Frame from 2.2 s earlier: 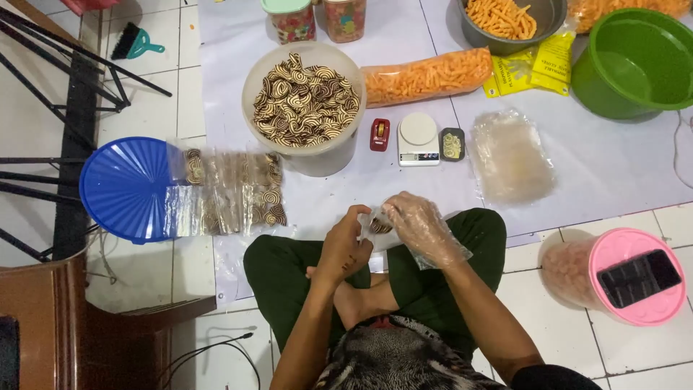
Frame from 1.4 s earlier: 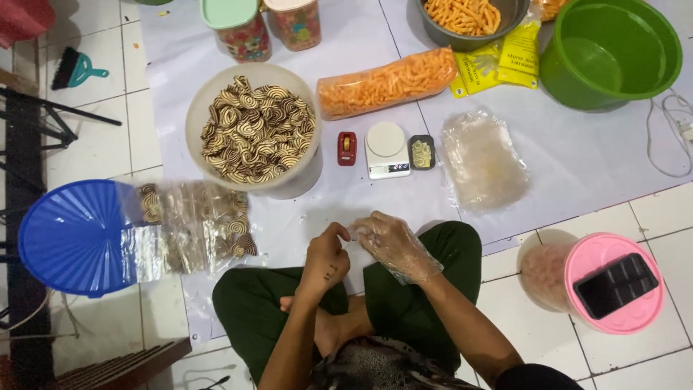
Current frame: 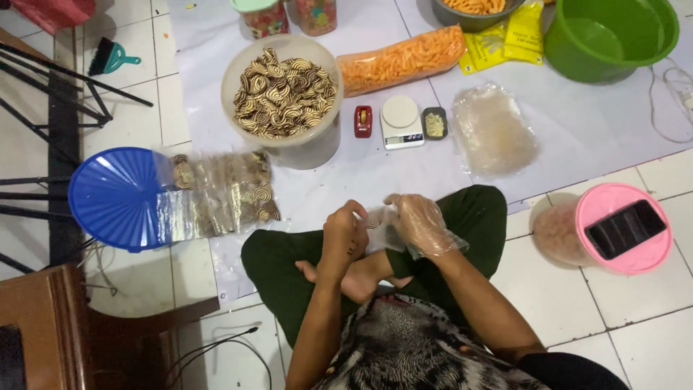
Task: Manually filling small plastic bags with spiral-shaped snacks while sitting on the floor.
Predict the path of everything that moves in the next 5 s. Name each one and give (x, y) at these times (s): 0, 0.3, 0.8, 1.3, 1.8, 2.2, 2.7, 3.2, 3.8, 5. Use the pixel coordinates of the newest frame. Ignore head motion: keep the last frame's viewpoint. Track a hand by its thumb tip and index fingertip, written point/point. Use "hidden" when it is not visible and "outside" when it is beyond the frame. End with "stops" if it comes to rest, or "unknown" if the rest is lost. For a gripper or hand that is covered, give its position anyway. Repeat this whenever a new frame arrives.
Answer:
clear plastic bag of spiral snacks: (376, 222) (376, 232) (373, 222) (364, 223) (352, 205) (344, 194) (350, 201) (347, 195) (365, 195) (358, 193)
left hand: (358, 224)/(363, 220) (362, 255)/(366, 233) (365, 222)/(360, 223) (358, 212)/(352, 210) (345, 198)/(343, 197) (339, 190)/(337, 189) (342, 195)/(340, 193) (336, 187)/(336, 192) (354, 184)/(351, 188) (329, 179)/(339, 165)
right hand: (393, 215)/(388, 206) (398, 210)/(397, 209) (382, 213)/(377, 213) (433, 167)/(433, 160) (436, 125)/(436, 124) (434, 127)/(441, 129) (439, 125)/(438, 124) (439, 115)/(435, 119) (372, 202)/(371, 201) (377, 181)/(385, 180)

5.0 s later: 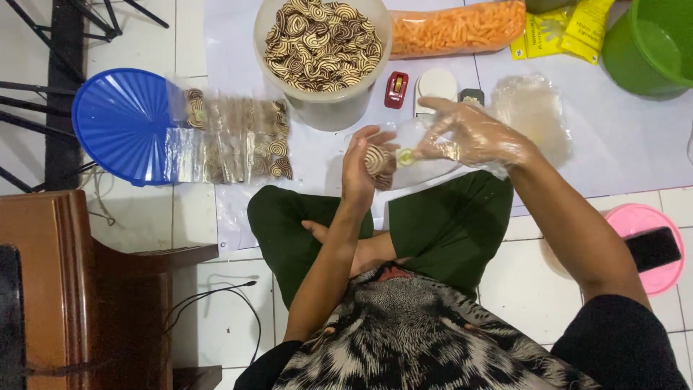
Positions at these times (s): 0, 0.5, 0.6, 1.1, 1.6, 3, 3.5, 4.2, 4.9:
clear plastic bag of spiral snacks: (390, 160) (388, 174) (390, 171) (402, 145) (400, 140) (390, 153) (386, 169) (381, 164) (387, 156)
small round yellow sticker: (405, 157) (377, 171) (375, 168) (377, 166) (375, 169) (362, 170) (367, 182) (355, 177) hidden
left hand: (360, 140)/(373, 127) (360, 149)/(371, 128) (355, 149)/(367, 132) (357, 146)/(366, 139) (350, 151)/(365, 139) (326, 154)/(343, 135) (333, 158)/(352, 145) (321, 165)/(335, 156) (293, 156)/(279, 134)
right hand: (417, 151)/(423, 152) (380, 159)/(392, 153) (386, 154)/(383, 149) (480, 53)/(468, 31) (488, 82)/(464, 68) (442, 153)/(450, 147) (404, 145)/(413, 86) (453, 133)/(457, 77) (413, 147)/(405, 136)

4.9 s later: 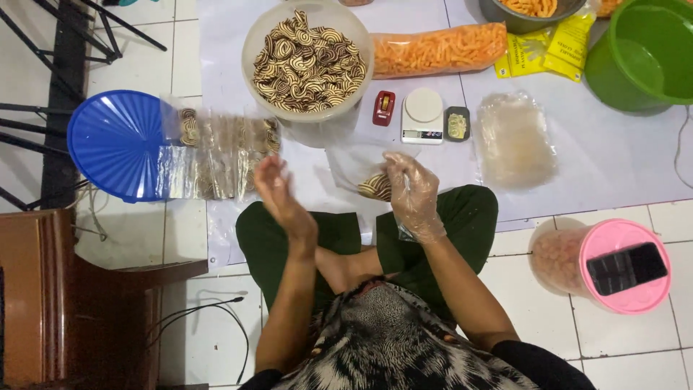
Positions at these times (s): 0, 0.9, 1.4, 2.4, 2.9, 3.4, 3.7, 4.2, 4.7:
clear plastic bag of spiral snacks: (366, 174) (382, 195) (389, 182) (394, 151) (389, 137) (395, 141) (384, 149) (400, 159) (398, 145)
left hand: (277, 177)/(265, 156) (395, 165)/(389, 166) (362, 167)/(312, 97) (371, 177)/(363, 161) (365, 174)/(360, 151) (349, 172)/(353, 140) (367, 173)/(366, 151) (374, 177)/(378, 157) (364, 171)/(363, 156)
right hand: (391, 165)/(382, 155) (399, 188)/(395, 193) (413, 163)/(401, 167) (380, 184)/(386, 162) (379, 174)/(389, 150) (383, 192)/(377, 158) (386, 184)/(381, 159) (372, 184)/(378, 158) (379, 174)/(394, 148)

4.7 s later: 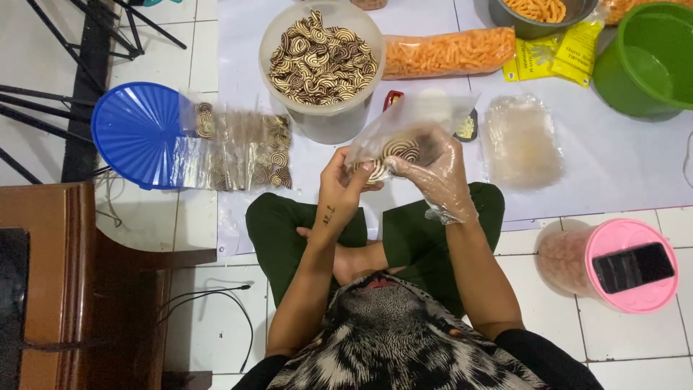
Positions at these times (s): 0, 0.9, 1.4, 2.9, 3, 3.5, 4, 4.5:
clear plastic bag of spiral snacks: (403, 139) (371, 144) (390, 133) (430, 105) (434, 100) (426, 95) (408, 114) (408, 124)
left hand: (369, 164)/(368, 149) (384, 169)/(379, 146) (362, 141)/(375, 134) (381, 162)/(388, 146) (379, 165)/(379, 141) (375, 163)/(373, 129) (386, 169)/(368, 104) (397, 156)/(389, 127)
right hand: (383, 165)/(399, 140) (388, 174)/(390, 153) (399, 175)/(410, 135) (412, 157)/(418, 127) (417, 147)/(423, 119) (421, 129)/(424, 93) (402, 154)/(402, 135) (407, 154)/(412, 140)

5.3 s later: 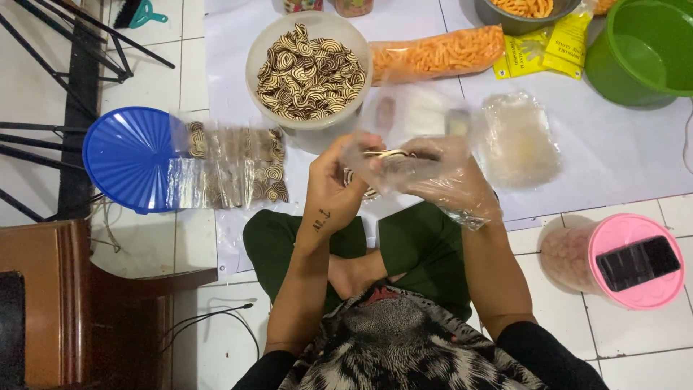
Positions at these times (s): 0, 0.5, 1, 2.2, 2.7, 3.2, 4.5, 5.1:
clear plastic bag of spiral snacks: (398, 146) (394, 146) (387, 158) (388, 150) (390, 149) (377, 130) (378, 121) (389, 136)
left hand: (382, 160)/(381, 140) (384, 156)/(370, 148) (378, 162)/(364, 155) (373, 158)/(370, 141) (384, 155)/(370, 136) (379, 164)/(363, 134) (349, 112)/(355, 104) (358, 121)/(362, 95)
right hand: (395, 190)/(401, 161) (384, 171)/(403, 140) (373, 177)/(391, 151) (397, 168)/(390, 151) (372, 164)/(384, 153) (391, 175)/(393, 150) (419, 112)/(406, 102) (421, 92)/(408, 88)

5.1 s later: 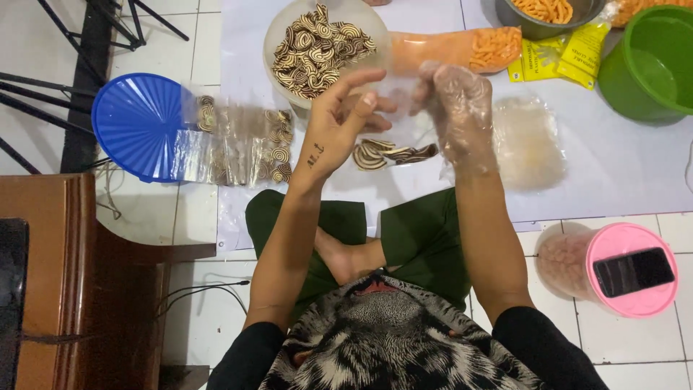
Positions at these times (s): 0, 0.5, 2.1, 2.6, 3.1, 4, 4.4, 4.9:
clear plastic bag of spiral snacks: (403, 119) (394, 115) (398, 108) (438, 72) (442, 78) (414, 125) (402, 125) (407, 127)
left hand: (373, 100)/(380, 75) (345, 85)/(375, 91) (403, 37)/(388, 42) outside outside (385, 88)/(389, 74) (370, 98)/(384, 87) (376, 121)/(380, 112)
right hand: (440, 77)/(427, 72) (446, 87)/(426, 98) (451, 123)/(445, 133) (372, 160)/(373, 131) (374, 144)/(368, 141) (457, 91)/(448, 90) (446, 114)/(443, 101) (455, 132)/(445, 114)

